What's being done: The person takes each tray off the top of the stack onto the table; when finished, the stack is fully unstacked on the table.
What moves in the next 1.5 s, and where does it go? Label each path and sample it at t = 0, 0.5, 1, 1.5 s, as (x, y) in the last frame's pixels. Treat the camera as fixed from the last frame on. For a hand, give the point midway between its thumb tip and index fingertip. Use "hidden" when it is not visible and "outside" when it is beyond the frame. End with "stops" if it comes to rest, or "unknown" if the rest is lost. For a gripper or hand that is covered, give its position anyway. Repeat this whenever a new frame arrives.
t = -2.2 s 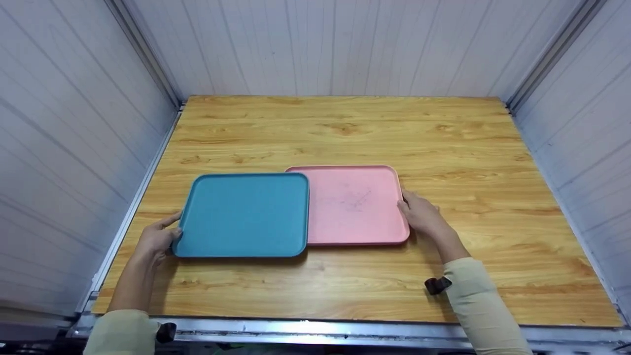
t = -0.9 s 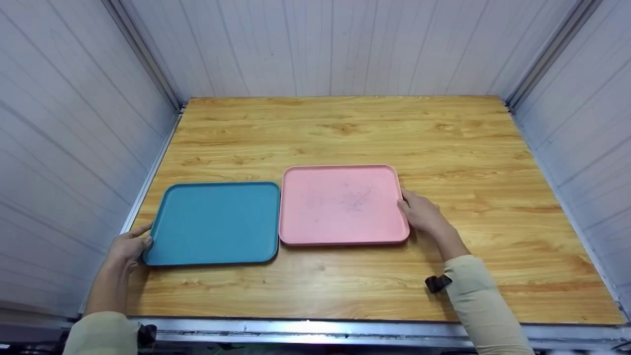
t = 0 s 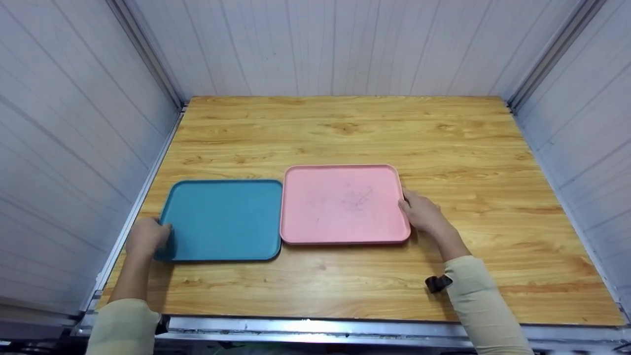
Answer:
left hand: (162, 226) (200, 203) (265, 201) (282, 200)

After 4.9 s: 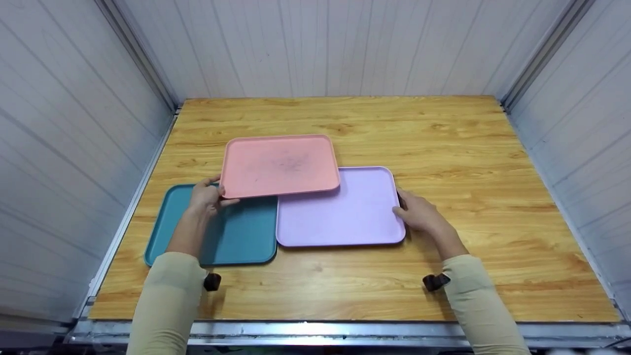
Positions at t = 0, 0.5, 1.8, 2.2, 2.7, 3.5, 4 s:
pink tray: (280, 167) (268, 161) (255, 149) stops
left hand: (218, 183) (210, 175) (200, 169) (200, 168) (205, 164) (248, 185) (274, 203)

